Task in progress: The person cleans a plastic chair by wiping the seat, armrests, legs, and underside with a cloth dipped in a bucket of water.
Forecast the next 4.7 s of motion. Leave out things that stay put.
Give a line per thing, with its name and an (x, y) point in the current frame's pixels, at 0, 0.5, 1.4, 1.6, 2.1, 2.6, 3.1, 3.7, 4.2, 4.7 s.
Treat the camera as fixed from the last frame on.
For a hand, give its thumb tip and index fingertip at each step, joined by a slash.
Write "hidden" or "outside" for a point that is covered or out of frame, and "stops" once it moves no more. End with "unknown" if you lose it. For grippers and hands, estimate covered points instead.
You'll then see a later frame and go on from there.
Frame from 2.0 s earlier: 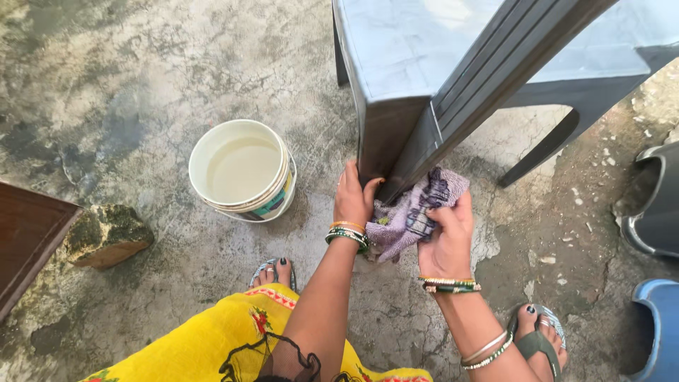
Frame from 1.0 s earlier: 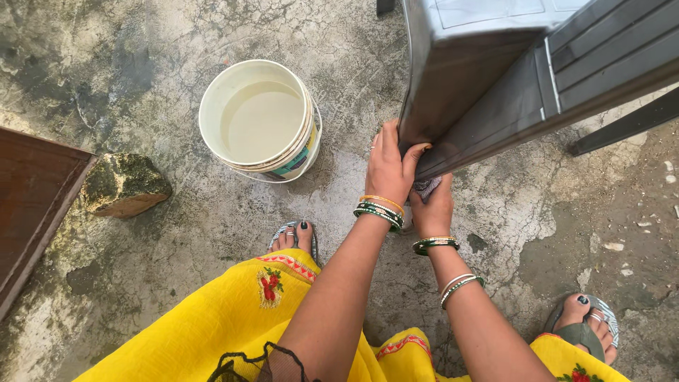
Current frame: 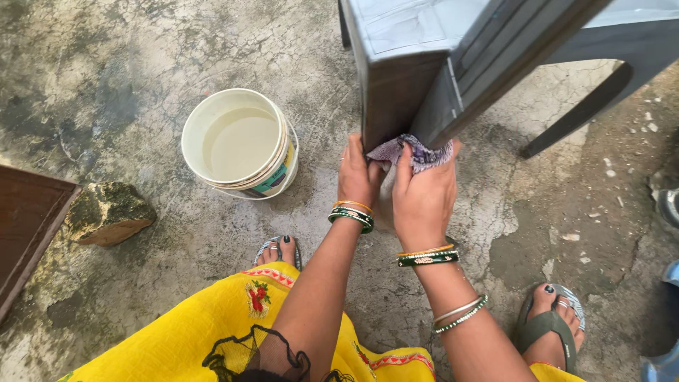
purple patterned cloth: (412, 155) (394, 201) (477, 125) (458, 132) (395, 194) (406, 194) (516, 143) outside outside hidden
left hand: (376, 161)/(364, 136) (391, 154)/(368, 138) (385, 139)/(364, 125) (387, 142)/(369, 128) (390, 147)/(367, 133) (388, 146)/(368, 132) (369, 95)/(335, 57) outside outside unknown
right hand: (401, 146)/(444, 131) (391, 207)/(407, 187) (449, 106)/(515, 107) (412, 116)/(507, 92) (393, 195)/(400, 173) (394, 198)/(402, 185) (537, 110)/(574, 100) (532, 8)/outside (541, 8)/outside unknown

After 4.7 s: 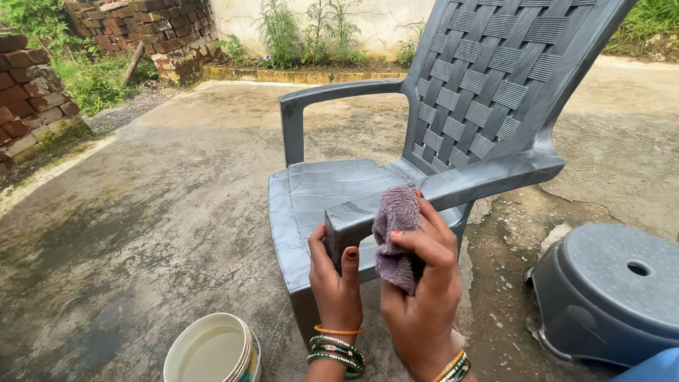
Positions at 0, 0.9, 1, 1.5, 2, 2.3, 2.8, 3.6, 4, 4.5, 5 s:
purple patterned cloth: (397, 236) (545, 210) (526, 210) (493, 218) (420, 204) (515, 183) (522, 208) (457, 262) (423, 301) (389, 261) (400, 319)
grey plastic armchair: (398, 178) (398, 178) (398, 178) (398, 178) (398, 178) (398, 178) (414, 178) (410, 194) (395, 198) stops
left hand: (360, 247)/(333, 227) (359, 244)/(347, 237) (360, 244)/(349, 238) (347, 249)/(345, 235) (348, 244)/(330, 227) (341, 244)/(333, 238) (339, 245)/(337, 237) (245, 215)/(232, 216) (351, 255)/(348, 249) (365, 281)/(368, 252) (365, 281)/(368, 253)
right hand: (392, 255)/(405, 230) (560, 156)/(546, 142) (537, 163)/(521, 154) (388, 210)/(377, 187) (343, 261)/(329, 219) (428, 209)/(424, 179) (561, 150)/(566, 146) (498, 223)/(503, 219) (465, 267)/(466, 261) (386, 274)/(389, 249) (392, 342)/(400, 310)

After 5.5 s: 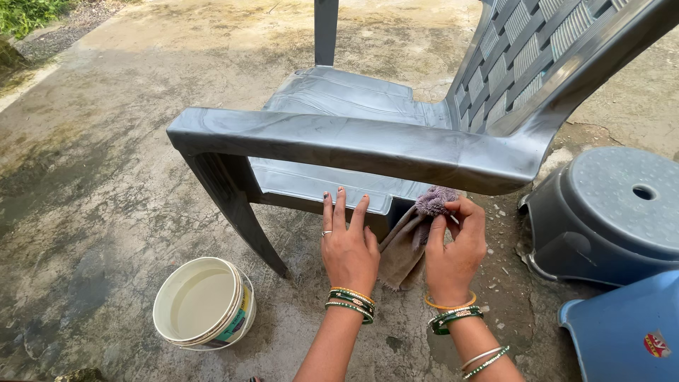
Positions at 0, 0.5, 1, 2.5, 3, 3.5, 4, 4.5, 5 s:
purple patterned cloth: (419, 225) (420, 252) (409, 233) (316, 209) (369, 227) (406, 273) (411, 218) (412, 270) (423, 226)
left hand: (364, 231)/(366, 200) (367, 230)/(370, 199) (371, 232)/(369, 199) (311, 242)/(343, 226) (349, 242)/(361, 243) (362, 239)/(364, 221) (373, 247)/(388, 234) (382, 247)/(391, 239) (402, 254)/(398, 251)
right hand: (437, 218)/(446, 205) (433, 287)/(422, 248) (426, 248)/(423, 213) (304, 228)/(277, 209) (381, 249)/(356, 227) (416, 301)/(397, 274) (426, 250)/(412, 223) (423, 292)/(402, 268) (435, 252)/(425, 225)

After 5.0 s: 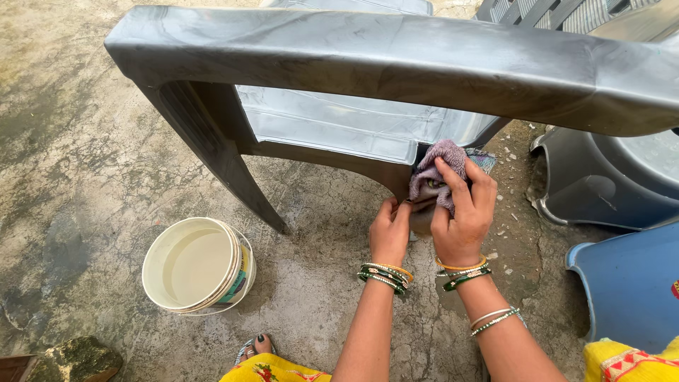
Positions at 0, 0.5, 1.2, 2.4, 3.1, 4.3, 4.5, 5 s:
purple patterned cloth: (437, 173) (413, 248) (410, 260) (412, 266) (428, 262) (455, 175) (451, 179) (443, 183)
grey plastic armchair: (393, 64) (393, 64) (393, 64) (393, 64) (393, 64) (393, 64) (393, 64) (447, 31)
left hand: (407, 204)/(400, 200) (408, 213)/(395, 204) (401, 213)/(391, 210) (401, 221)/(391, 214) (418, 221)/(405, 212) (412, 189)/(398, 181) (408, 196)/(393, 189) (508, 194)/(441, 151)
right hand: (449, 201)/(441, 172) (428, 259)/(415, 230) (420, 271)/(410, 251) (431, 274)/(415, 252) (450, 248)/(446, 239) (478, 160)/(486, 149) (467, 170)/(471, 164) (432, 202)/(434, 199)

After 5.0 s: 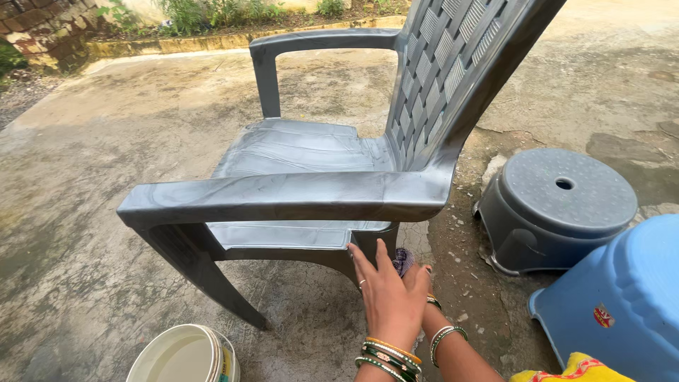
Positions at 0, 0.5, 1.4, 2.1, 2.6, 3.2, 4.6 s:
purple patterned cloth: (403, 261) (409, 260) (430, 257) (379, 291) (399, 303) (337, 336) (337, 322)
grey plastic armchair: (345, 170) (334, 192) (343, 208) (332, 194) (343, 188) (327, 200) (325, 196)
left hand: (425, 270)/(371, 243) (406, 227)/(384, 211) (408, 244)/(397, 240) (352, 264)/(352, 258) (347, 284)/(332, 273) (177, 379)/(289, 231) (323, 302)/(340, 281)
right hand: (396, 280)/(399, 277) (373, 296)/(379, 294) (396, 252)/(405, 222) (372, 289)/(379, 257) (426, 311)/(402, 252) (307, 352)/(343, 343) (336, 325)/(342, 302)

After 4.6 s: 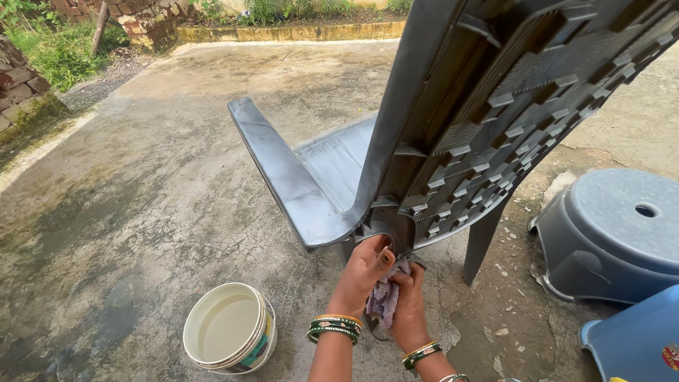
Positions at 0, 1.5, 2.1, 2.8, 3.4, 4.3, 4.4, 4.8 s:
purple patterned cloth: (386, 292) (481, 235) (454, 260) (394, 284) (487, 232) (501, 218) (501, 208) (400, 266)
grey plastic armchair: (393, 175) (399, 172) (380, 178) (378, 182) (376, 173) stops
left hand: (390, 256)/(399, 248) (394, 240)/(382, 267) (357, 248)/(361, 269) (357, 246)/(358, 267) (365, 242)/(362, 263) (367, 240)/(367, 255) (367, 239)/(366, 257) (369, 244)/(373, 251)
right hand: (384, 295)/(393, 274) (473, 233)/(480, 226) (459, 254)/(465, 239) (381, 296)/(396, 265) (465, 235)/(485, 202) (498, 202)/(556, 168) (491, 214)/(540, 176) (395, 282)/(416, 233)

